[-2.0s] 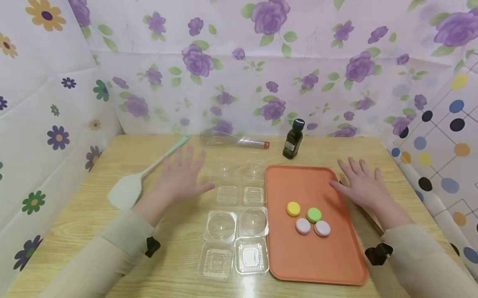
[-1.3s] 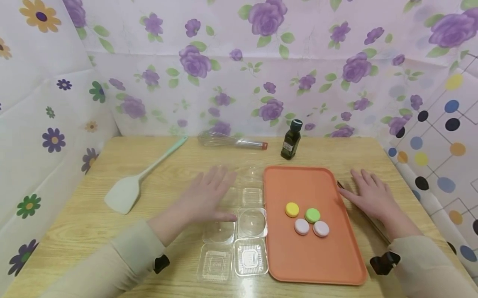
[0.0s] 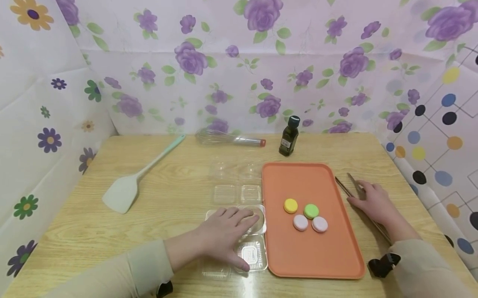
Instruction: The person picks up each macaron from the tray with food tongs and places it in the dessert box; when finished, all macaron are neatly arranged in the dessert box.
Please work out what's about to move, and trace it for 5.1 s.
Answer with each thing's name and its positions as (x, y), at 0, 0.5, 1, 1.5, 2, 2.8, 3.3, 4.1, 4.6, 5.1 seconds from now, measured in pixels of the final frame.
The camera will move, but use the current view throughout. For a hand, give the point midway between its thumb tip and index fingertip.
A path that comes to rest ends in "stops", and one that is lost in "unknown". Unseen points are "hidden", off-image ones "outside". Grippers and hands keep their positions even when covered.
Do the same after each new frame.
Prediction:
metal food tongs: (367, 211) (368, 207) (362, 203) (365, 210) (367, 218) (375, 226) (376, 228) (366, 227) (343, 226) (314, 238)
pale purple macaron: (320, 224) (320, 224) (320, 224) (320, 224) (320, 224) (320, 224) (320, 226) (310, 223) (290, 226) (265, 244)
left hand: (252, 239) (250, 246) (249, 248) stops
right hand: (346, 188) (345, 186) (334, 189) (327, 199) (326, 210) (333, 224) (331, 227) (322, 224) (303, 226) (281, 241)

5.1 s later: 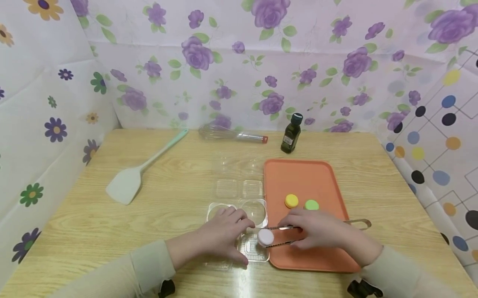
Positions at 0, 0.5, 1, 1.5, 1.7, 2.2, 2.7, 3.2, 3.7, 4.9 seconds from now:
metal food tongs: (315, 231) (307, 239) (310, 238) (304, 238) (305, 237) (303, 237) (308, 236) (318, 232) (333, 226) (356, 219)
pale purple macaron: (266, 238) (256, 242) (257, 242) (252, 243) stops
left hand: (249, 243) (249, 242) (249, 242) (248, 242) (248, 242) (248, 242) (248, 242) (248, 242) (250, 228) (243, 186)
right hand: (281, 234) (270, 240) (269, 241) (266, 241) (267, 241) (267, 241) (267, 241) (281, 235) (291, 225) (313, 211)

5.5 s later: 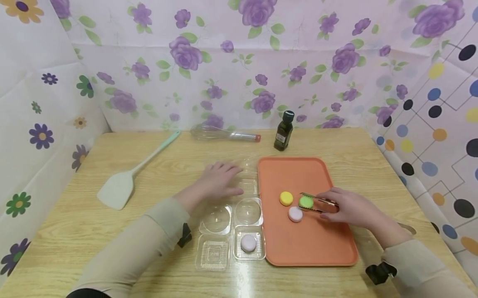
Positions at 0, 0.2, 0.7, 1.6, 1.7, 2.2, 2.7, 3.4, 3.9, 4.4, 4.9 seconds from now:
metal food tongs: (356, 214) (357, 215) (357, 216) (355, 207) (354, 206) (343, 202) (325, 195) (305, 188) (294, 186) (292, 185) (290, 184)
green macaron: (306, 202) (306, 202) (306, 203) (304, 195) (303, 194) (295, 190) (280, 186) (261, 181) (251, 181) stops
right hand: (314, 206) (315, 206) (314, 208) (314, 199) (313, 199) (305, 194) (289, 189) (270, 184) (260, 184) (257, 185) (256, 185)

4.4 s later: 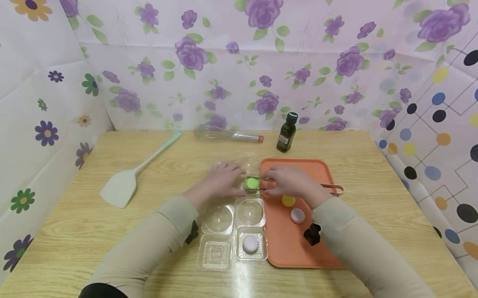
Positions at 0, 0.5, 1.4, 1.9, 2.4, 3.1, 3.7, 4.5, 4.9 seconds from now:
metal food tongs: (294, 186) (293, 186) (291, 183) (297, 183) (316, 192) (327, 201) (335, 207) (342, 212) (341, 212)
left hand: (244, 182) (244, 181) (244, 182) (244, 181) (244, 181) (242, 178) (225, 179) (220, 182) (220, 182)
right hand: (260, 186) (258, 186) (257, 185) (261, 184) (280, 187) (290, 194) (298, 199) (302, 204) (300, 204)

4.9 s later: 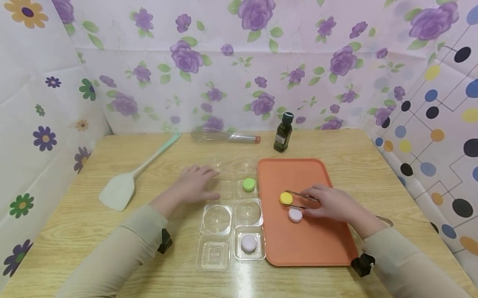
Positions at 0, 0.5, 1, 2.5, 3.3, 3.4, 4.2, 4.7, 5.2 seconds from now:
metal food tongs: (338, 209) (333, 207) (333, 206) (298, 189) (273, 184) (271, 184) (264, 184) stops
yellow macaron: (286, 199) (286, 198) (286, 197) (253, 183) (230, 182) (229, 183) (224, 186) stops
right hand: (298, 203) (295, 202) (294, 201) (263, 186) (239, 183) (238, 184) (232, 186) stops

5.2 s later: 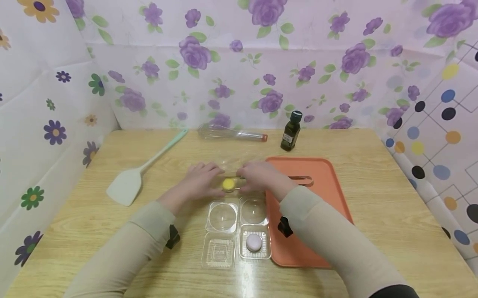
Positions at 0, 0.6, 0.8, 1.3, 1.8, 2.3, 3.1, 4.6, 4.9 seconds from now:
metal food tongs: (268, 183) (271, 182) (275, 182) (286, 187) (299, 191) (314, 197) (326, 201) (336, 207) (337, 207)
left hand: (223, 182) (223, 181) (223, 181) (223, 181) (223, 181) (221, 178) (224, 208) (219, 244) (220, 246)
right hand: (237, 185) (240, 182) (242, 183) (253, 185) (264, 187) (279, 191) (289, 195) (297, 200) (298, 201)

